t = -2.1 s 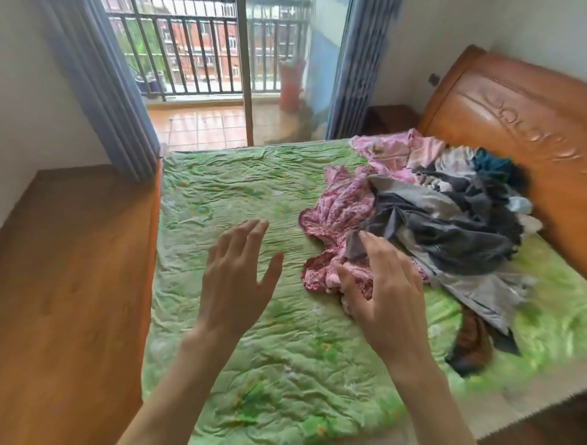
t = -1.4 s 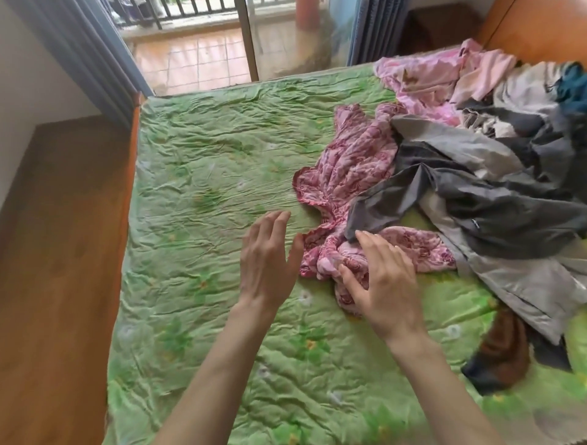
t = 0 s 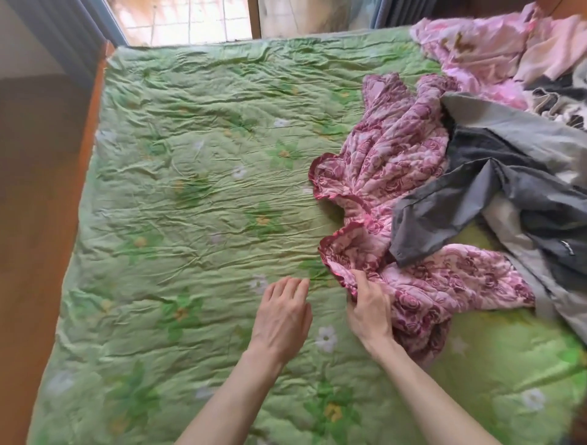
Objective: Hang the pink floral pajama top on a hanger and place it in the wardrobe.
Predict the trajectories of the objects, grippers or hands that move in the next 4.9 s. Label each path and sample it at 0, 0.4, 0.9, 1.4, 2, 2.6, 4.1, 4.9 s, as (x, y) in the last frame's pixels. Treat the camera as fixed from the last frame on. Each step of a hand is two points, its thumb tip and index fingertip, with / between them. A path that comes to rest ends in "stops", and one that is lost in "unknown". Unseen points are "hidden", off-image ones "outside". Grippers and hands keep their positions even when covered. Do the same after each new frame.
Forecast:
pink floral pajama top: (390, 206) (411, 250) outside outside hidden hidden hidden hidden
left hand: (307, 305)/(305, 282) (358, 335)/(356, 277) (365, 420)/(395, 385) outside unknown
right hand: (350, 295)/(353, 275) (396, 366)/(390, 340) outside unknown

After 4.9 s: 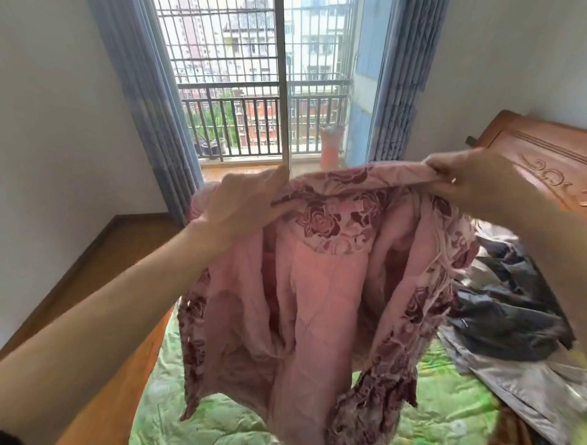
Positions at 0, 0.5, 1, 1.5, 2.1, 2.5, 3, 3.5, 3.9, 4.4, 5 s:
pink floral pajama top: (321, 298) (327, 299) (340, 296) (356, 298) (365, 320) (341, 389) outside outside hidden hidden hidden
left hand: (302, 200)/(275, 187) (309, 198)/(286, 188) (322, 185)/(298, 173) (311, 195)/(290, 196) (317, 212)/(296, 214) (329, 255)/(300, 249) (494, 354)/(431, 342) outside unknown
right hand: (414, 185)/(420, 186) (407, 198)/(406, 211) (424, 212)/(436, 204) (426, 195)/(420, 184) (419, 252)/(442, 251) (456, 298)/(475, 315) outside unknown

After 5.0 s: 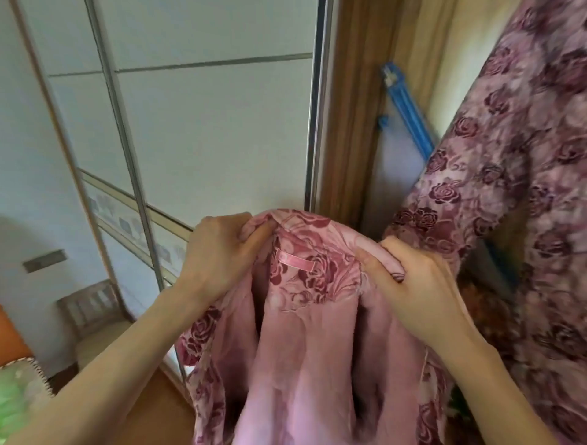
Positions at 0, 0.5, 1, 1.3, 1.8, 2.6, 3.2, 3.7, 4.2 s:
pink floral pajama top: (312, 339) (421, 287) (500, 244) (554, 215) (570, 198) (550, 135) (555, 124) (550, 139) (523, 176)
left hand: (270, 220)/(237, 249) (376, 153)/(338, 187) (469, 98)/(413, 139) (516, 74)/(461, 113) (581, 27)/(510, 75) outside/(536, 28) outside outside/(568, 12) outside/(564, 31)
right hand: (365, 253)/(396, 277) (527, 177)/(550, 212) outside outside outside outside outside outside outside

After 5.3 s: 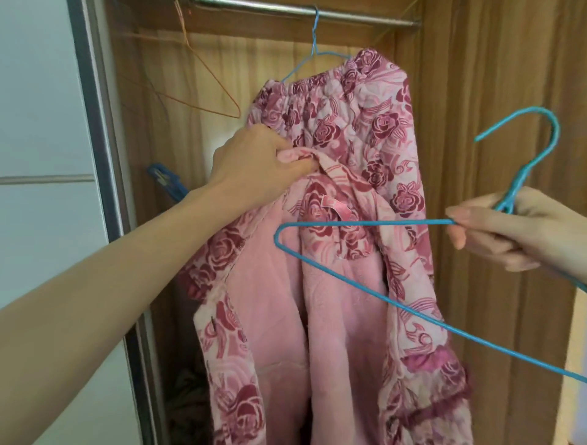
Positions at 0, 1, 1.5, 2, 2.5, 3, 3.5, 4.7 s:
pink floral pajama top: (316, 307) (326, 374) (319, 380) (321, 355) (323, 355) (369, 367) (410, 353) (369, 343)
blue wire hanger: (468, 261) (431, 325) (427, 320) (406, 223) (384, 211) (374, 255) (375, 260) (398, 219)
left hand: (319, 160)/(272, 178) (364, 231)/(354, 245) (372, 265)/(336, 252) (337, 199)/(307, 209) (319, 196)/(293, 213) (309, 228)/(275, 249) (317, 243)/(290, 244) (347, 208)/(310, 213)
right hand: (451, 217)/(459, 253) (395, 247)/(389, 279) unknown

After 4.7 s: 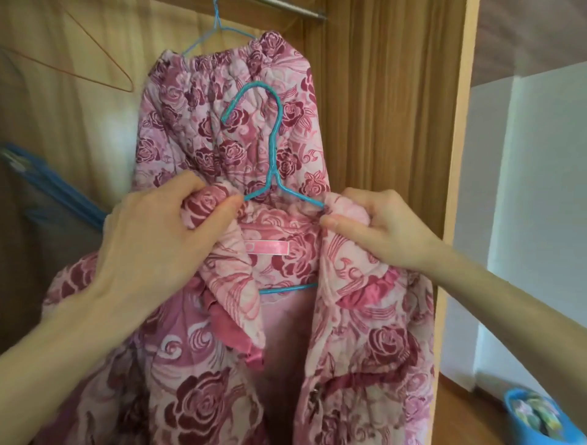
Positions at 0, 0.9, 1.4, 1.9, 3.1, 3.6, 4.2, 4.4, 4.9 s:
pink floral pajama top: (271, 335) (275, 228) (266, 186) (254, 156) (218, 151) (248, 149) (233, 161) (232, 170) (234, 201)
blue wire hanger: (277, 206) (285, 62) (250, 31) outside (154, 4) (196, 13) (178, 11) (176, 10) (173, 10)
left hand: (241, 197)/(205, 203) (243, 65)/(216, 71) (228, 56)/(208, 58) (195, 42)/(170, 12) (180, 52)/(159, 34) (230, 58)/(223, 53) (201, 78)/(170, 31) (199, 92)/(186, 37) (214, 119)/(194, 87)
right hand: (324, 219)/(341, 224) (345, 121)/(347, 114) (302, 70)/(321, 76) outside (185, 1)/(196, 6) (218, 11)/(225, 6) (196, 20)/(217, 15) (198, 44)/(221, 14) (247, 104)/(268, 64)

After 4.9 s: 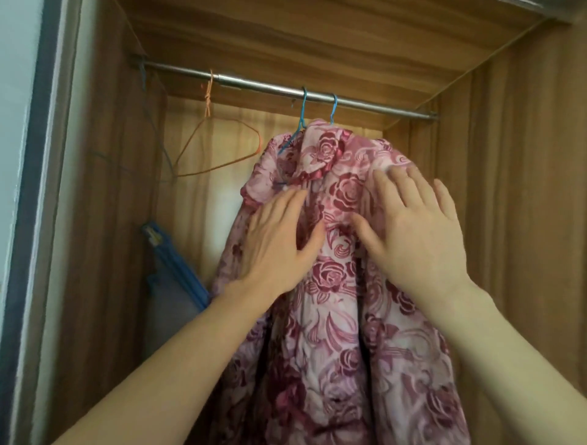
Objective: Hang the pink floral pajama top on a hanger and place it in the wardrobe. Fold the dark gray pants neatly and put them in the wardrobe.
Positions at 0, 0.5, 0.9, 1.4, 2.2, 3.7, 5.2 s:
left hand: (318, 223)/(303, 191) (346, 386)/(326, 326) outside/(359, 407) outside unknown
right hand: (357, 214)/(383, 173) (425, 401)/(449, 334) outside unknown

